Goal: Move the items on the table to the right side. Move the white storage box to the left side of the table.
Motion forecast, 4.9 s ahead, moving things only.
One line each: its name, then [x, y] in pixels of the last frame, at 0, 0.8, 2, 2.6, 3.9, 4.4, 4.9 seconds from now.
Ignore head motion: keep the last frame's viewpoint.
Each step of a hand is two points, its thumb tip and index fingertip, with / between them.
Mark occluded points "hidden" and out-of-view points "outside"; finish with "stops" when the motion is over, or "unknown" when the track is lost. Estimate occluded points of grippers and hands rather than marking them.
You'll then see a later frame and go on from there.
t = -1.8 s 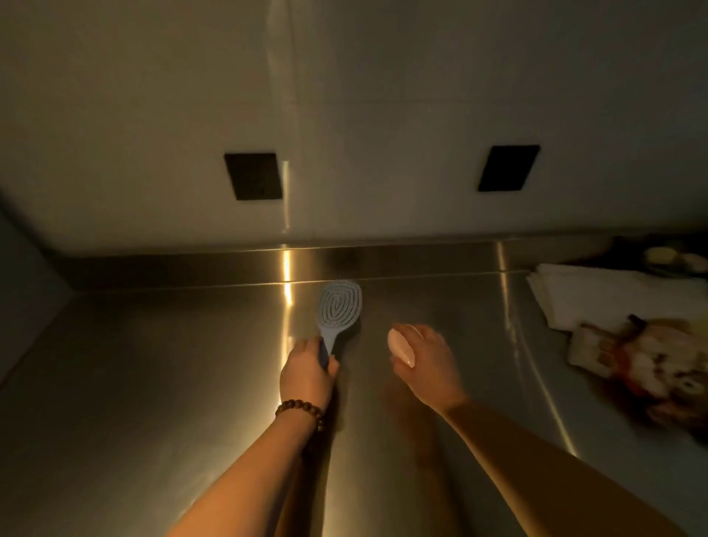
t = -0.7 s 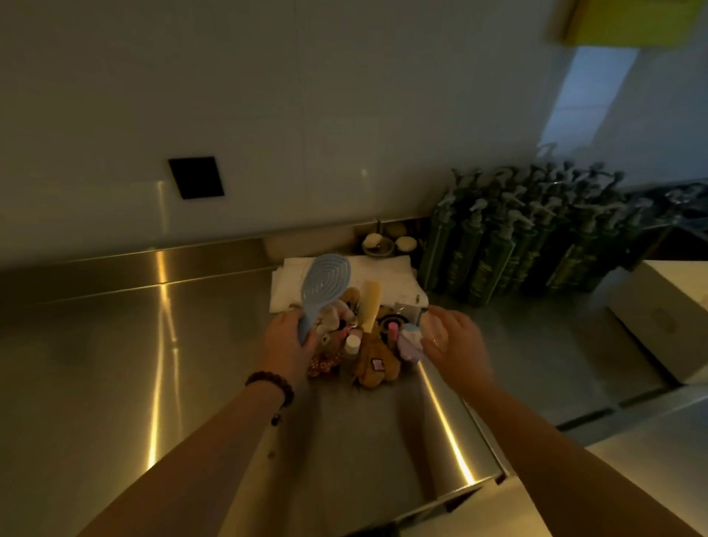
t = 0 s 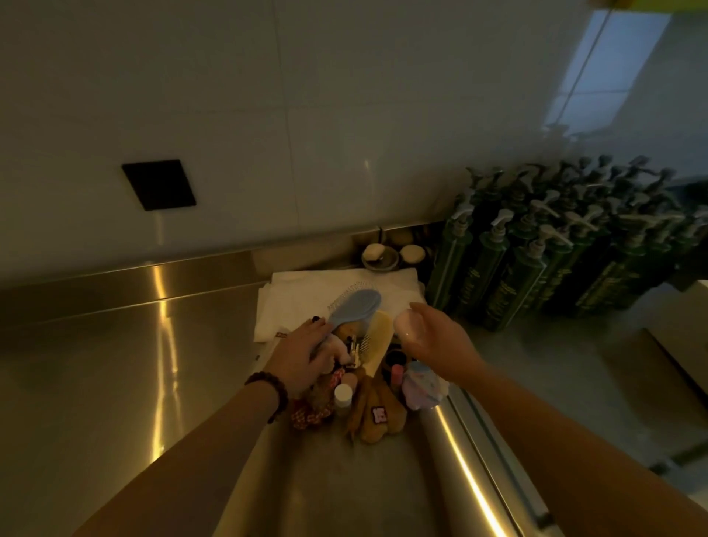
pink oval case: [408, 327] [388, 347] stops
white storage box: [686, 332] [686, 332] [686, 332] [659, 335] [617, 381] outside outside
left hand: [330, 342]/[332, 318] [346, 327]/[336, 311] outside outside outside outside unknown
right hand: [401, 340]/[410, 299] [388, 335]/[384, 304] outside outside outside outside/[675, 462] outside

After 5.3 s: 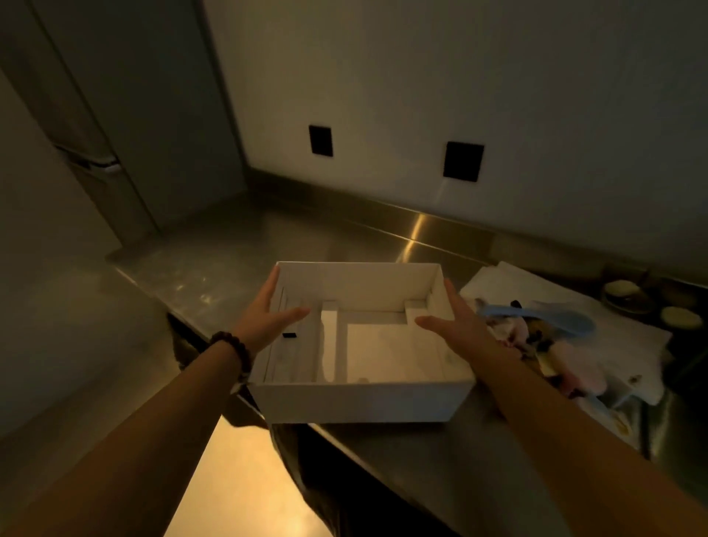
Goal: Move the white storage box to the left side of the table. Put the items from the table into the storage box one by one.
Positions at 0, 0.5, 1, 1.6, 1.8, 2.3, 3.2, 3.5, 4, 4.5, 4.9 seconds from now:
white storage box: [361, 341] [370, 283] [371, 263] [367, 254] stops
small bottle with white cap: [501, 357] [501, 357] [501, 357] [501, 357] [501, 357] [501, 357] [501, 357] [500, 351] [486, 274] [362, 216] [378, 230]
pink lip balm tube: [567, 384] [567, 384] [567, 384] [567, 384] [567, 384] [567, 384] hidden hidden [540, 286] [403, 226] [387, 228]
left hand: [310, 304]/[278, 264] [338, 251]/[325, 225] [347, 238]/[334, 211] [347, 250]/[335, 217] [348, 247]/[333, 217] [418, 265]/[416, 235] [504, 375]/[531, 345] [507, 372]/[519, 347] [499, 291]/[493, 279] [369, 221]/[369, 206] [380, 234]/[382, 226]
right hand: [414, 315]/[442, 271] [411, 270]/[432, 245] [406, 253]/[438, 237] [398, 257]/[441, 249] [400, 257]/[442, 248] [447, 287]/[478, 273] [538, 371]/[559, 361] [558, 377]/[557, 364] [533, 281]/[530, 274] [406, 218]/[404, 212] [386, 227]/[380, 227]

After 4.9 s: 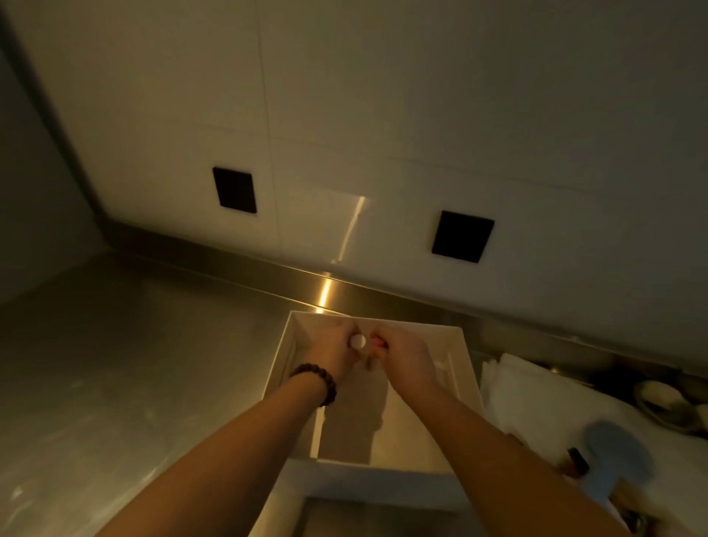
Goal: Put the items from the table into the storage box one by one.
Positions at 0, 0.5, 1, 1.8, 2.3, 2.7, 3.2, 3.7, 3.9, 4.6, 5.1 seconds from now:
brownish-pink lipstick: hidden hidden hidden hidden hidden outside [474, 381] [383, 345] [379, 352] [381, 364] [383, 359]
round pastel pink pouch: outside outside outside outside outside outside [572, 444] [462, 365] [459, 363] [428, 362] [356, 398]
left hand: [361, 349]/[361, 335] [357, 351]/[356, 346] [357, 359]/[352, 346] outside/[623, 472] outside outside [505, 405]/[515, 392] [389, 353]/[394, 344] [387, 358]/[387, 341] [381, 340]/[381, 331] [317, 378]/[293, 311]
right hand: [373, 345]/[366, 347] [363, 355]/[366, 346] [362, 362]/[366, 352] outside outside outside [540, 453]/[565, 400] [442, 375]/[459, 329] [439, 375]/[455, 330] [414, 373]/[422, 327] [357, 430]/[342, 371]

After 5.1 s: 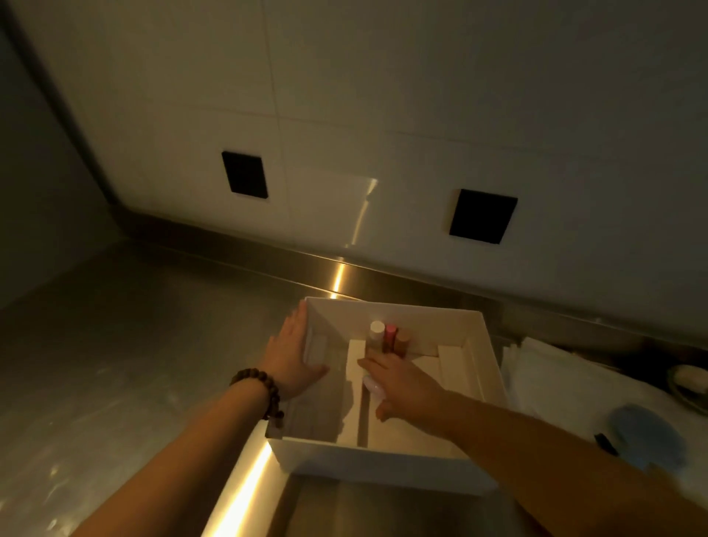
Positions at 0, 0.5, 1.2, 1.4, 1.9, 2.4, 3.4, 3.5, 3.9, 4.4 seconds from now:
small plush bear with red bow: outside outside outside outside outside outside [393, 319] [372, 316] [352, 321] [362, 334]
small tissue pack: outside outside outside outside outside outside [490, 396] [451, 380] [418, 377] [416, 373]
left hand: [334, 363]/[309, 297] [331, 359]/[307, 294] [351, 346]/[332, 287] [467, 370]/[450, 303] outside outside [417, 336]/[393, 296] [393, 336]/[373, 296] [371, 337]/[357, 304] [375, 354]/[363, 313]
right hand: [375, 414]/[359, 357] [384, 393]/[380, 382] [407, 399]/[400, 338] [544, 412]/[553, 355] outside outside [463, 384]/[473, 341] [435, 381]/[442, 336] [426, 384]/[417, 357] [413, 364]/[409, 355]

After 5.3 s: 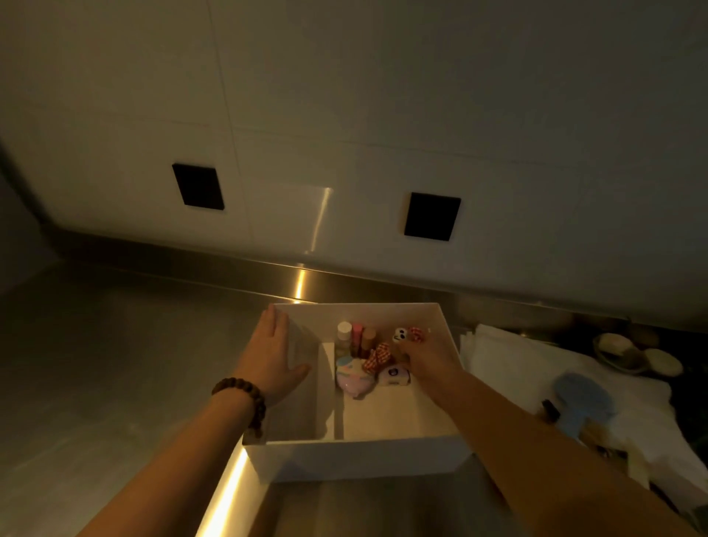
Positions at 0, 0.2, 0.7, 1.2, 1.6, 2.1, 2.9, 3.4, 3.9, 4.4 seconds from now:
pink oval case: outside outside outside outside outside outside outside [666, 455] [377, 403] [360, 416]
yellow comb with wooden handle: [637, 467] [637, 467] [637, 467] [637, 467] [637, 467] [637, 467] [634, 487] [512, 322] [301, 321] [316, 313]
left hand: [312, 358]/[282, 301] [311, 356]/[278, 299] [310, 355]/[277, 299] [310, 353]/[277, 300] [341, 352]/[321, 300] [638, 487]/[615, 419] [643, 531]/[627, 525] [510, 378]/[498, 368] [295, 370]/[292, 365] [303, 363]/[300, 359]
right hand: [393, 344]/[398, 333] [394, 342]/[407, 331] [402, 356]/[392, 335] [395, 352]/[397, 339] [494, 386]/[500, 355] outside outside [583, 428]/[599, 380] [372, 412]/[361, 375] [358, 432]/[350, 390]

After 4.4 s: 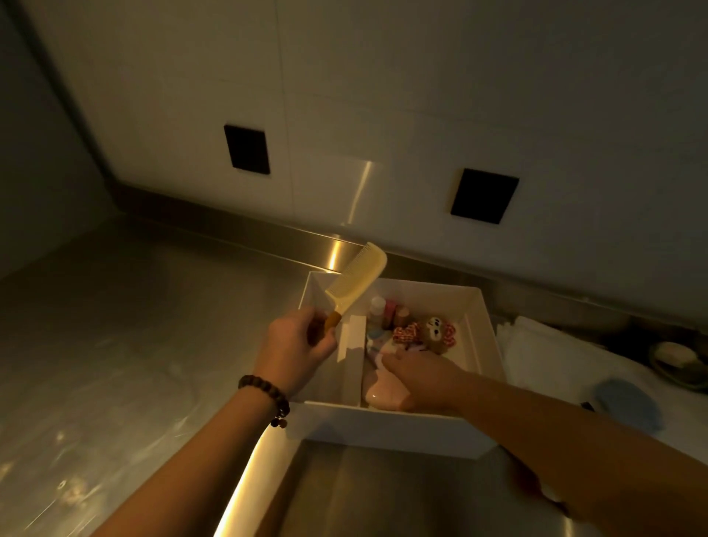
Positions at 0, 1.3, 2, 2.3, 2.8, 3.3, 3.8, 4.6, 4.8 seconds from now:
blue hairbrush: [625, 407] [625, 407] [625, 407] [625, 407] [625, 407] [623, 413] [600, 330] [365, 273] [368, 272]
yellow comb with wooden handle: [353, 283] [378, 347] [378, 341] stops
small white cube box: outside outside outside outside outside outside outside [413, 359] [412, 363]
left hand: [337, 331]/[333, 326] [327, 331]/[306, 286] [333, 333]/[311, 289] [372, 333]/[353, 289] [650, 471]/[627, 411] [611, 434]/[585, 426] [573, 356]/[553, 353] [318, 307]/[313, 302] [318, 308]/[314, 302]
right hand: [383, 405]/[378, 364] [395, 347]/[395, 345] [413, 357]/[411, 325] [483, 388]/[505, 341] outside outside outside [413, 354]/[407, 336] [409, 359]/[406, 341]

